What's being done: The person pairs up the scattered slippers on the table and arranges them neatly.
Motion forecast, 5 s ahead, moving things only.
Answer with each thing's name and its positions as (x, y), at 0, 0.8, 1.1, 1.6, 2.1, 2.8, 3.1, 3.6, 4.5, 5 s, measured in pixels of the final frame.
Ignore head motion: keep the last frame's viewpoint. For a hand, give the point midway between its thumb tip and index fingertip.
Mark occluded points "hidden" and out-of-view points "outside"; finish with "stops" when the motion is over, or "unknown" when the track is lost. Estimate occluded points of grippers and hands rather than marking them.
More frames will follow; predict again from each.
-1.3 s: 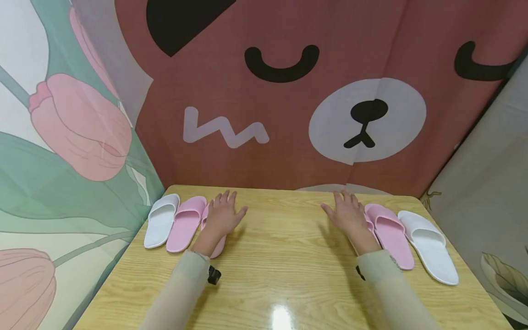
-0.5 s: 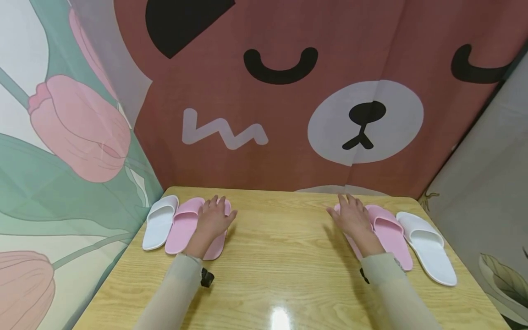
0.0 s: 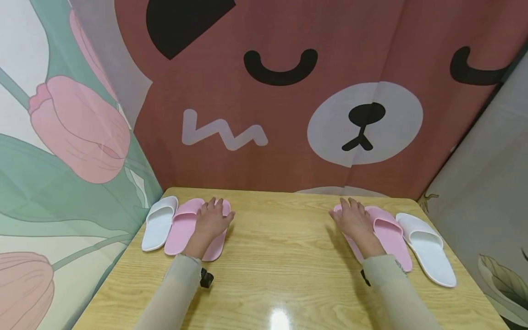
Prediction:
right hand: (338, 204) (341, 210) (343, 212) stops

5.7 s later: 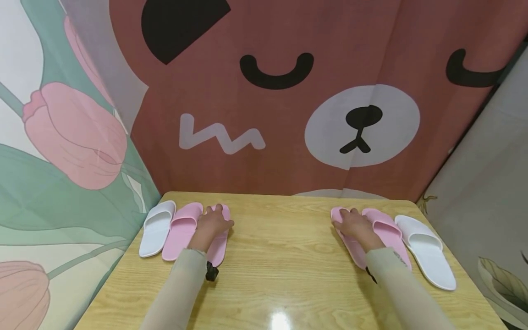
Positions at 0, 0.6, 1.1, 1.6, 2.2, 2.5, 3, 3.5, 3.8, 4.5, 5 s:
pink slipper: (214, 236) (214, 236) (215, 236) (220, 235) (226, 232) (228, 231) (234, 230) (237, 228) (239, 228) (244, 228) (249, 226)
pink slipper: (352, 238) (352, 238) (351, 237) (350, 235) (346, 233) (344, 232) (340, 231) (336, 230) (334, 229) (330, 228) (326, 227)
left hand: (228, 214) (227, 214) (228, 214) (231, 213) (237, 209) (240, 209) (245, 207) (249, 207) (250, 207) (256, 206) (260, 205)
right hand: (340, 217) (340, 218) (341, 215) (339, 213) (336, 211) (333, 210) (330, 208) (326, 208) (324, 207) (320, 206) (317, 205)

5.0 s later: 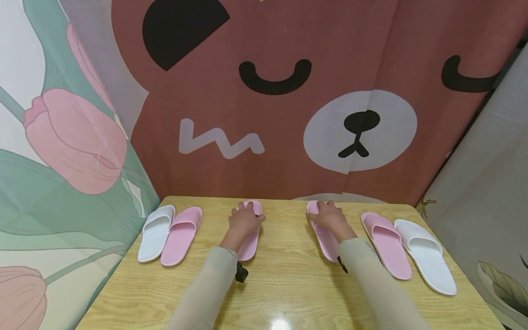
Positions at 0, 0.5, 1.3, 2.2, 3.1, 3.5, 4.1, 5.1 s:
pink slipper: (248, 231) (254, 230) (259, 228) (262, 229) (267, 228) stops
pink slipper: (325, 231) (321, 229) (314, 227) (307, 227) (303, 228) stops
left hand: (259, 210) (264, 209) (270, 209) (273, 209) (277, 208) (279, 209) (280, 212) (280, 214)
right hand: (316, 209) (313, 207) (307, 206) (300, 206) (297, 207) (296, 205) (295, 212) (293, 211)

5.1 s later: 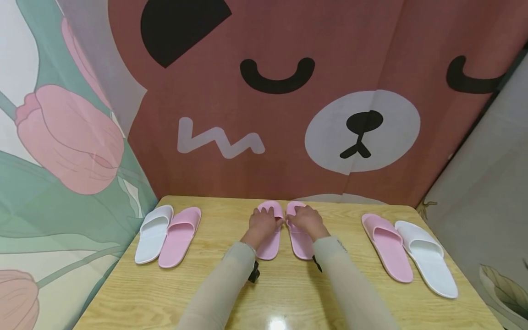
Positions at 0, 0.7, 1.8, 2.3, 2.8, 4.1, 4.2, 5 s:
left hand: (280, 215) (279, 215) (280, 214) (279, 211) (276, 211) (264, 208) (262, 208) (253, 207)
right hand: (294, 212) (294, 213) (294, 211) (296, 211) (299, 209) (305, 206) (306, 206) (316, 204)

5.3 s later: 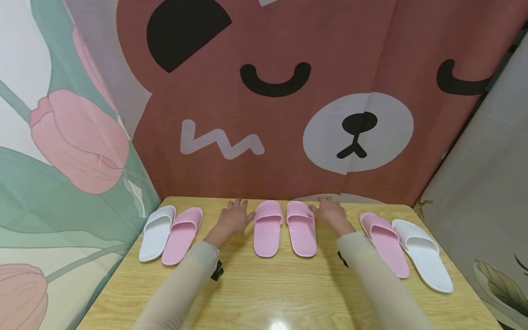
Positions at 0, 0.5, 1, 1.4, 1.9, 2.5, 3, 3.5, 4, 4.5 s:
left hand: (252, 207) (247, 209) (241, 210) (237, 209) (230, 209) (224, 210) unknown
right hand: (317, 203) (321, 204) (324, 204) (328, 204) (334, 205) (340, 207) (344, 208) (349, 209) (353, 210) (358, 213)

